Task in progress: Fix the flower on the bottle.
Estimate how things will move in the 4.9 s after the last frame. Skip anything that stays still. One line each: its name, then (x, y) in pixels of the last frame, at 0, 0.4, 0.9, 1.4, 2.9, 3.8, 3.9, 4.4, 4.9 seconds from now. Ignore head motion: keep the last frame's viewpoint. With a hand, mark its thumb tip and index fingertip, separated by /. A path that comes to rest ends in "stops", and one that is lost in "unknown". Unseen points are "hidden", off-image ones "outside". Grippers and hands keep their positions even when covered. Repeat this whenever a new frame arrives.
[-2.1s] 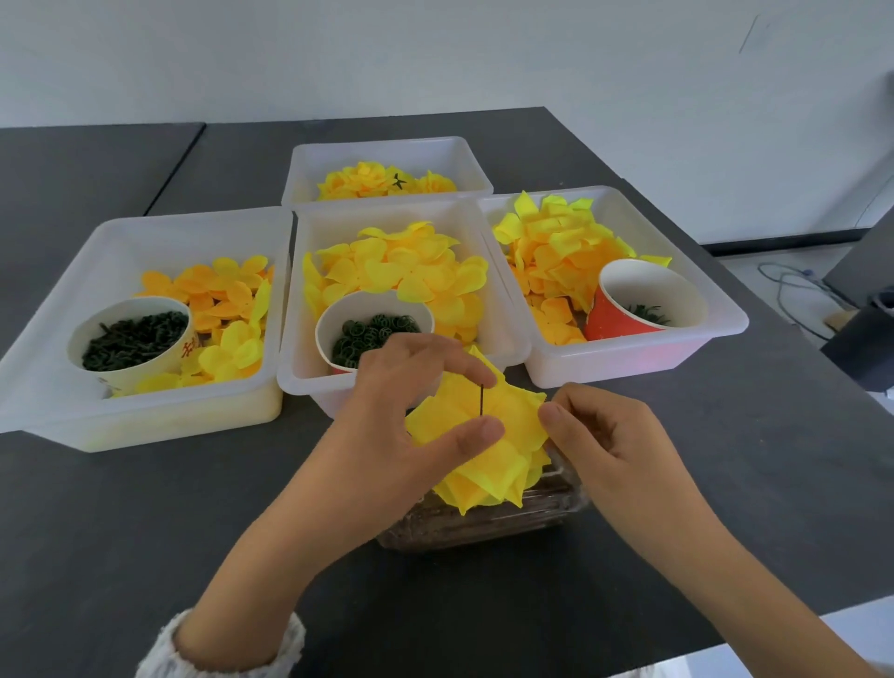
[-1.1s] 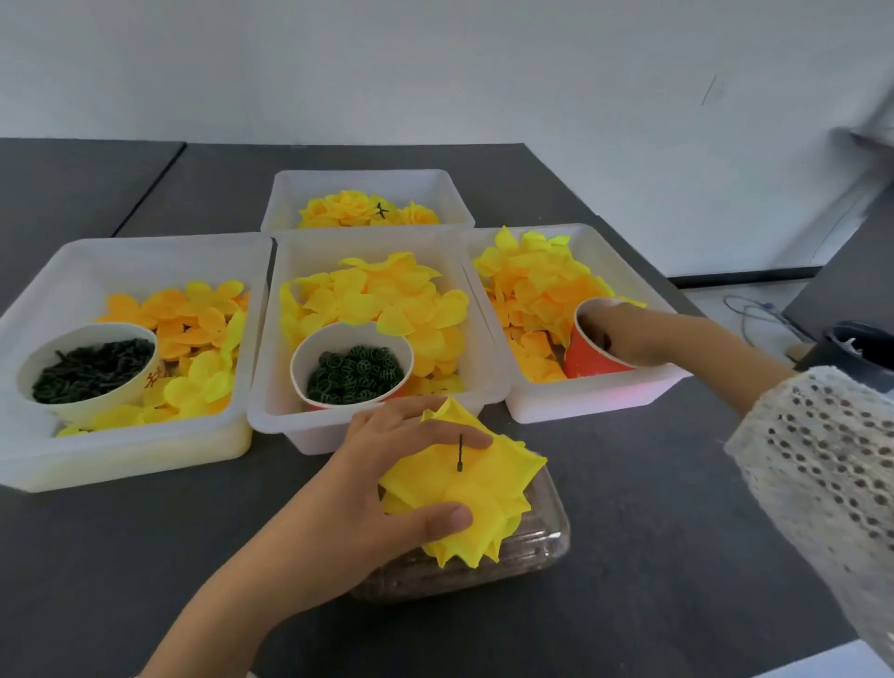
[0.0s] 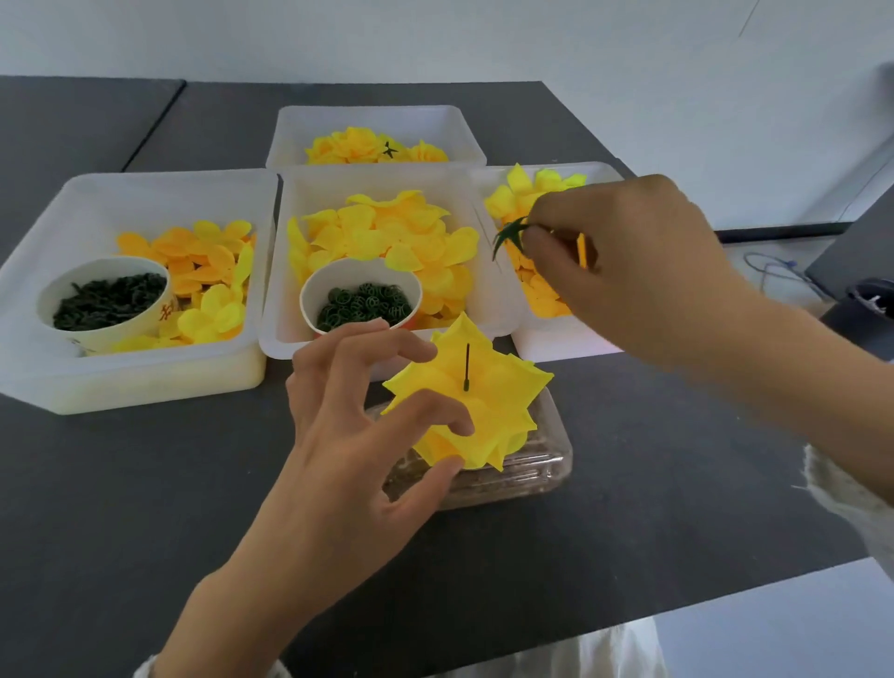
yellow fabric rose: (469, 394) (469, 394) (468, 393) (467, 392) (471, 404) (462, 415) (461, 416) (462, 405) (460, 413)
green star-shaped sepal: (511, 235) (577, 507) (518, 554) (539, 535) (469, 351) (462, 400) (462, 401) (463, 388) (464, 399)
left hand: (463, 452)/(460, 427) (465, 479)/(404, 429) (446, 454)/(444, 456) (445, 456)/(433, 448) (479, 462)/(481, 407) (354, 460)/(390, 431) (313, 444)/(354, 423) (284, 420)/(328, 385) (285, 412)/(321, 384)
right hand: (537, 223)/(563, 264) (568, 436)/(523, 452) (517, 499)/(483, 491) (537, 485)/(505, 483) (495, 316)/(525, 332) (448, 397)/(469, 398) (447, 399)/(469, 400) (455, 386)/(468, 387) (459, 398)/(471, 400)

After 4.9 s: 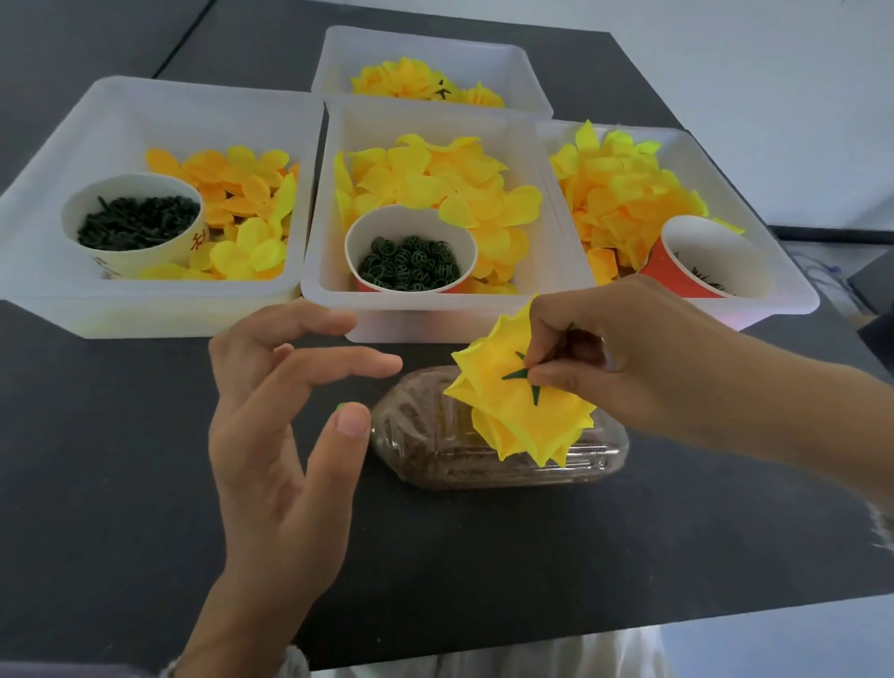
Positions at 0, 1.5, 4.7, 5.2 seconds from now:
yellow fabric rose: (520, 391) (499, 336) (493, 95) (493, 95)
left hand: (355, 372)/(390, 344) outside/(751, 272) unknown
right hand: (525, 376)/(541, 380) (659, 327)/(649, 326) unknown

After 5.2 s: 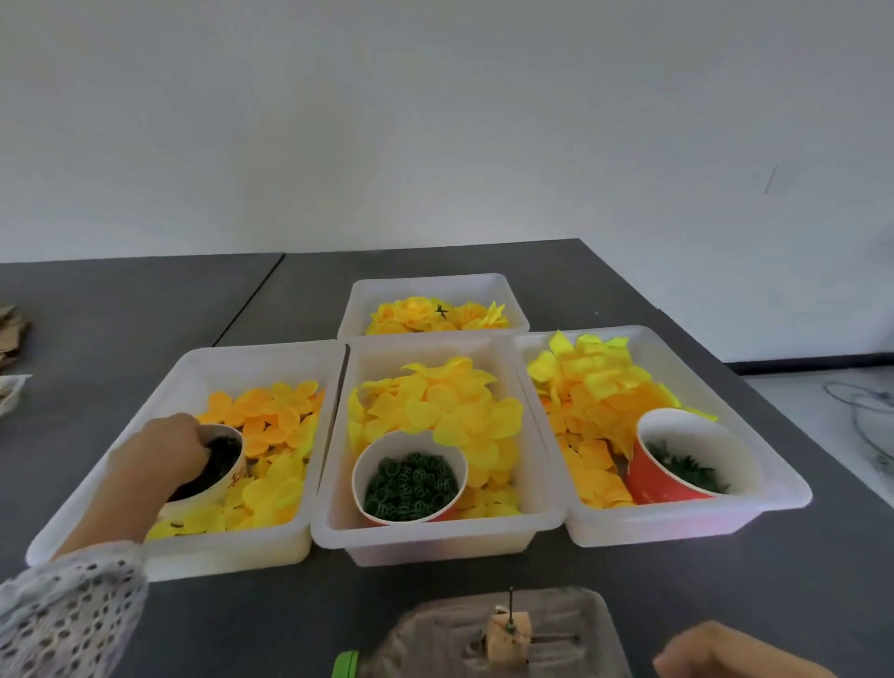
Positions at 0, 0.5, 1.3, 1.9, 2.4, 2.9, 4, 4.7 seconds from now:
small dark green stem pin: hidden hidden (551, 623) hidden hidden (509, 582) (510, 592) (510, 620)

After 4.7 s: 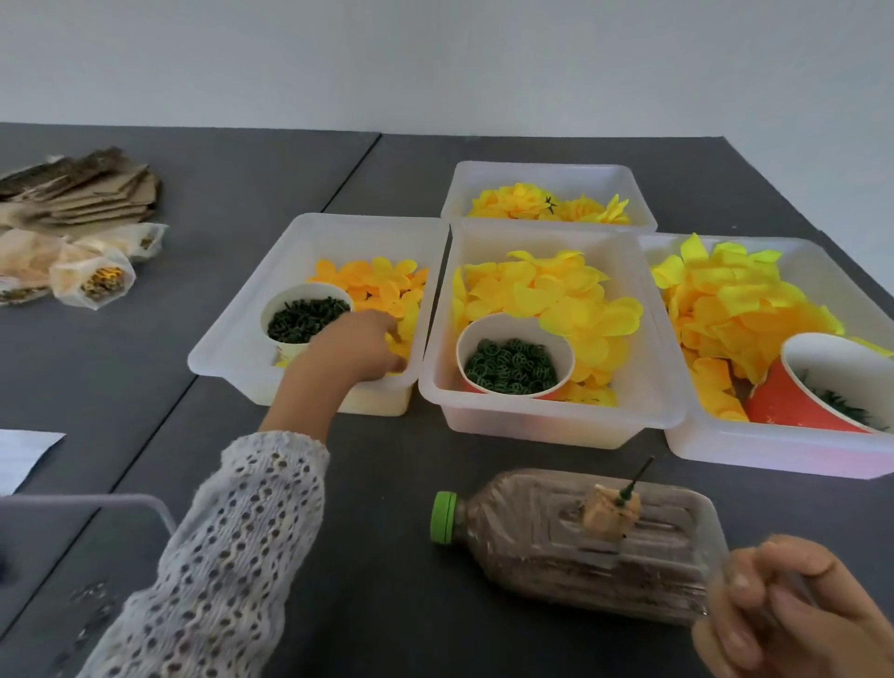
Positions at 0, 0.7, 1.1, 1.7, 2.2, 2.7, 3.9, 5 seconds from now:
small yellow four-lobed petal piece: hidden (433, 269) (665, 435) (665, 471) (643, 481) (633, 479) (627, 507) (626, 504)
left hand: (398, 359)/(395, 334) (443, 218)/(423, 154) (692, 381)/(678, 308) (649, 441)/(645, 363) (633, 452)/(620, 386) (621, 445)/(596, 389) (668, 514)/(652, 500) (670, 506)/(634, 493)
right hand: (694, 551)/(663, 490) (736, 522)/(729, 477) (669, 395)/(651, 443) (708, 435)/(646, 433) (669, 442)/(625, 435) (682, 467)/(658, 467) (522, 350)/(536, 352) (625, 429)/(631, 465)

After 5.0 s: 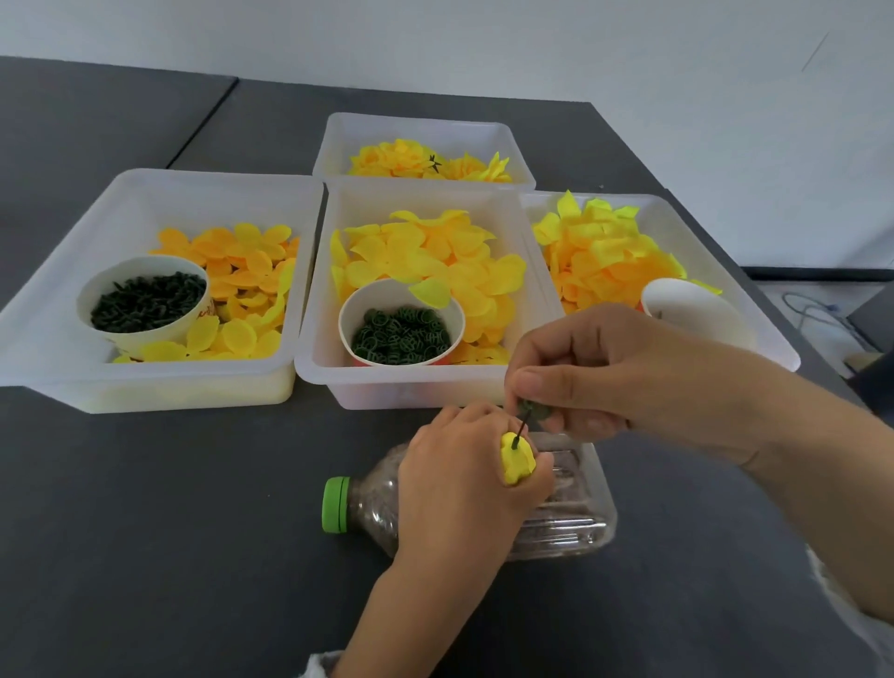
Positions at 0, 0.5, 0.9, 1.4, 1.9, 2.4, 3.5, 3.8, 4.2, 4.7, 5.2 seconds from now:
small yellow four-lobed petal piece: (517, 457) (516, 459) (517, 460) (517, 459) (516, 461) (517, 468) (505, 467) (511, 464) (512, 465) (508, 475) (508, 475)
round green plastic cage cup: (535, 410) (548, 395) (529, 415) (528, 416) (517, 446) hidden (512, 451) (511, 450) (518, 453) stops
large yellow four-lobed petal piece: hidden hidden hidden hidden hidden hidden hidden hidden (463, 275) (484, 250) (524, 309)
left hand: (556, 452)/(524, 445) (553, 452)/(524, 451) (554, 452)/(520, 455) (553, 452)/(519, 451) (556, 448)/(531, 438) (546, 454)/(525, 451) (551, 477)/(534, 453) (561, 471)/(538, 426) (549, 446)/(549, 445) (479, 389)/(493, 345) (494, 301)/(505, 309)
right hand: (505, 386)/(513, 421) (531, 369)/(517, 410) (507, 384)/(500, 423) (506, 387)/(499, 423) (549, 388)/(531, 390) (495, 450)/(517, 447) (496, 471)/(496, 452) (525, 315)/(503, 318) (446, 280)/(453, 265) (475, 256)/(484, 231) (531, 341)/(459, 271)

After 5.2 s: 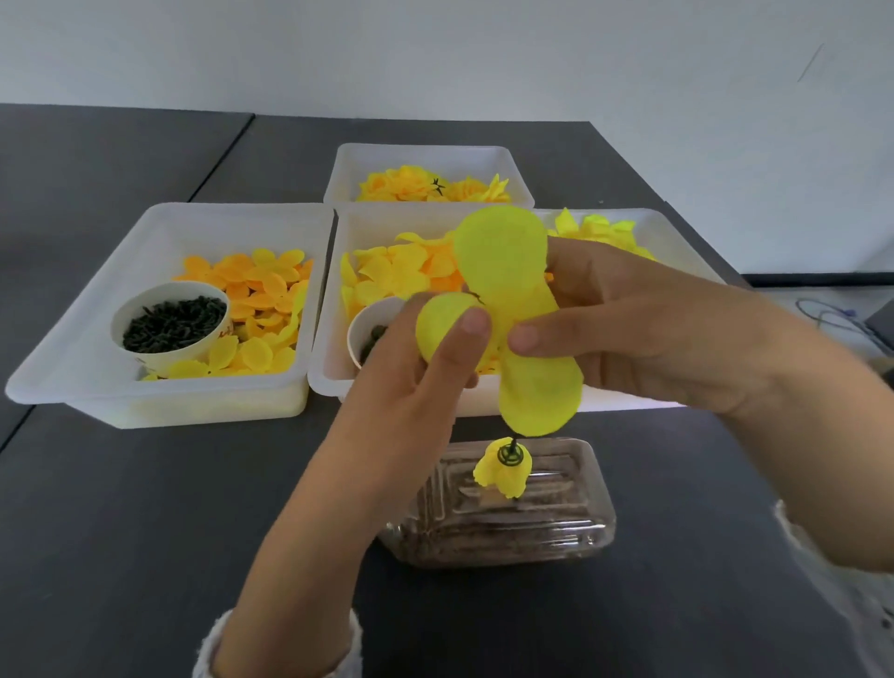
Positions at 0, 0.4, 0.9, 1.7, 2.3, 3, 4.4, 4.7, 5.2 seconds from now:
large yellow four-lobed petal piece: (506, 319) (530, 404) (523, 427) (513, 456) stops
large yellow four-lobed petal piece: hidden hidden hidden (492, 297) (487, 300) (519, 422) (532, 429) (530, 412) (515, 440)
left hand: (477, 312)/(494, 320) (469, 373)/(457, 439) (478, 404)/(472, 457) (381, 410)/(394, 420) (407, 418)/(422, 435) (481, 405)/(500, 442) (484, 349)/(466, 406) (474, 344)/(472, 391) (476, 376)/(465, 417)
right hand: (512, 347)/(448, 287) (572, 379)/(545, 340) (577, 408)/(562, 370) (521, 300)/(507, 264) (497, 311)/(504, 297) (580, 370)/(587, 373) (602, 429)/(630, 492) (603, 419)/(636, 482) (573, 445)/(594, 493)

